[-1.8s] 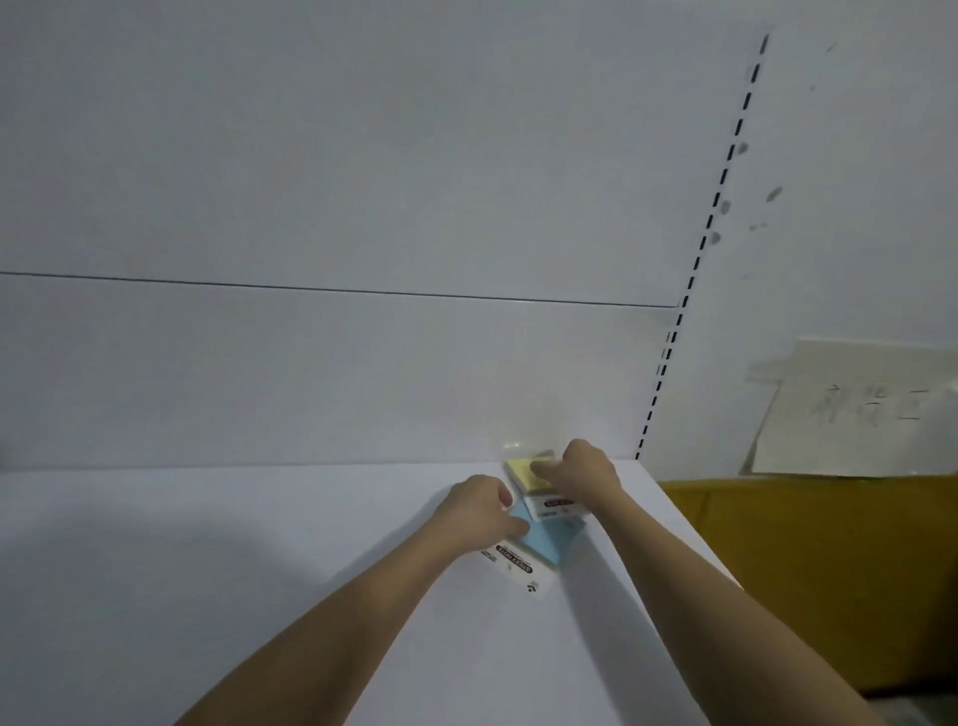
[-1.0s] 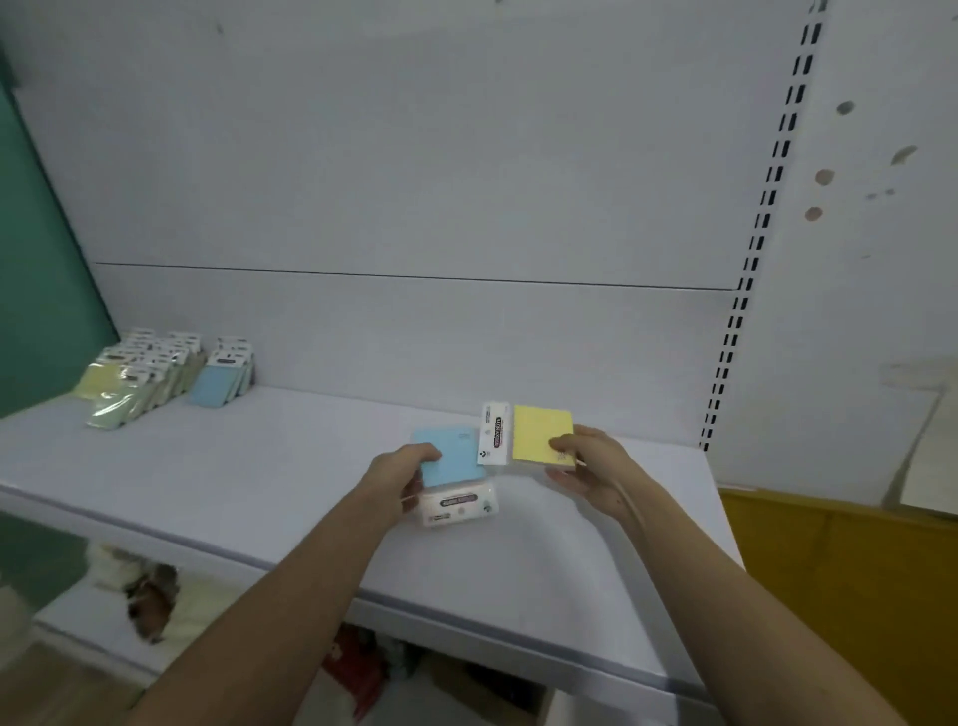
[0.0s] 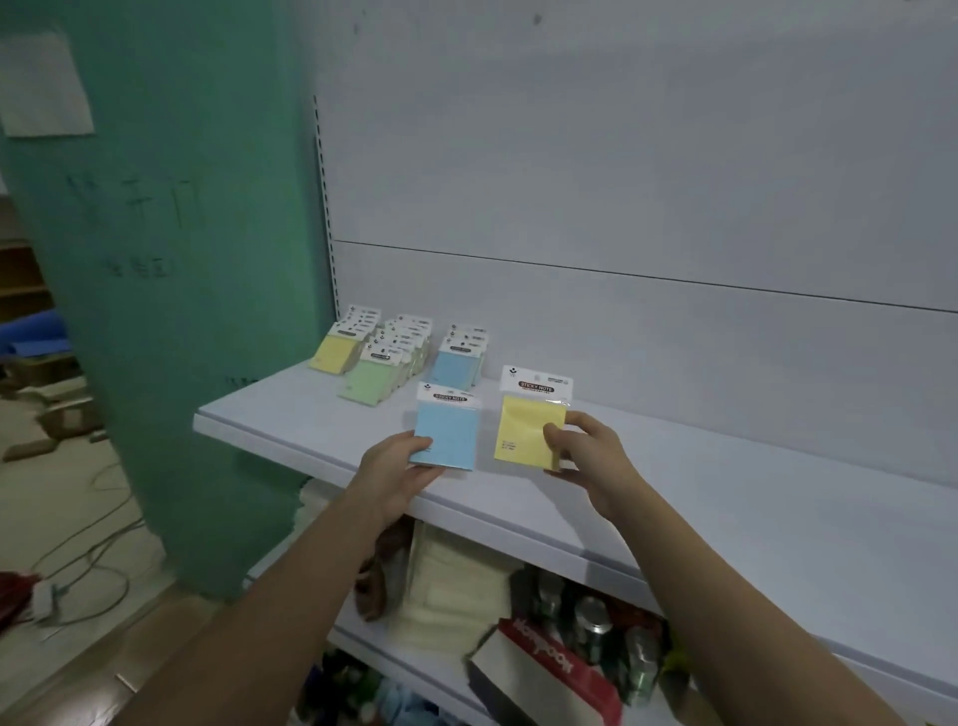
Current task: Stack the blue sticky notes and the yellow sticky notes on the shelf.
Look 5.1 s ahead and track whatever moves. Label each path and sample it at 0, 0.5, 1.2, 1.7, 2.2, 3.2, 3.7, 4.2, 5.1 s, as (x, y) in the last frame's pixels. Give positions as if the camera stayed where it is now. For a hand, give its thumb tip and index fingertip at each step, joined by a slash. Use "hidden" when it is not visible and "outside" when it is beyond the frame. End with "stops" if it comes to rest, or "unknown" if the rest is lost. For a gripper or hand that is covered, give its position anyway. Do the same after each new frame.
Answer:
blue sticky note pack: (446, 428) (438, 384) (465, 371) (464, 372) (462, 367) (453, 367) stops
yellow sticky note pack: (531, 421) (491, 386) (495, 371) (497, 374) (495, 355) (326, 354) (319, 349) (347, 334) (356, 337)
stack of yellow sticky note packs: (343, 343) (343, 343) (343, 343) (343, 343) (343, 343) (343, 343) (343, 343) (349, 310) (358, 314)
left hand: (432, 445)/(433, 438) (418, 399)/(416, 386) (436, 376)/(432, 369) (437, 377)/(431, 361) (437, 343)/(440, 331) (289, 387)/(299, 382) (290, 365)/(298, 341) (331, 352)/(342, 326) (339, 340)/(350, 323)
right hand: (550, 430)/(545, 423) (501, 393)/(502, 391) (501, 380)/(502, 375) (502, 378)/(505, 374) (499, 361)/(503, 357) (326, 355)/(341, 352) (314, 363)/(341, 351) (330, 348)/(358, 335) (344, 352)/(363, 333)

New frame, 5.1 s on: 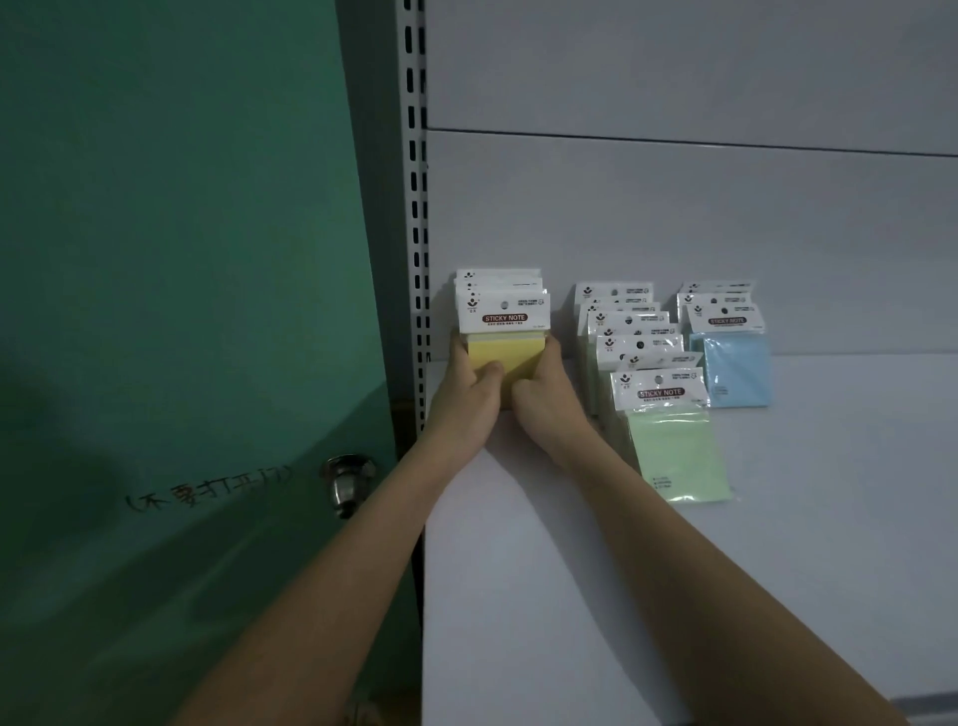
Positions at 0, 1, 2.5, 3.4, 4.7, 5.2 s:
blue sticky note pack: (733, 359) (733, 359) (733, 359) (733, 359) (734, 360) (711, 337)
stack of green sticky note packs: (653, 392) (653, 392) (626, 351) (631, 349) (616, 356) (616, 356)
stack of blue sticky note packs: (716, 302) (716, 302) (716, 302) (716, 302) (714, 304) (688, 290)
left hand: (495, 366)/(484, 321) (500, 353)/(474, 304) (633, 409)/(596, 339) (622, 362)/(603, 327) (765, 399)/(727, 329) (720, 364)/(684, 323)
right hand: (519, 388)/(523, 337) (523, 375)/(528, 312) (658, 405)/(647, 348) (658, 375)/(648, 337) (777, 369)/(786, 319) (749, 374)/(742, 340)

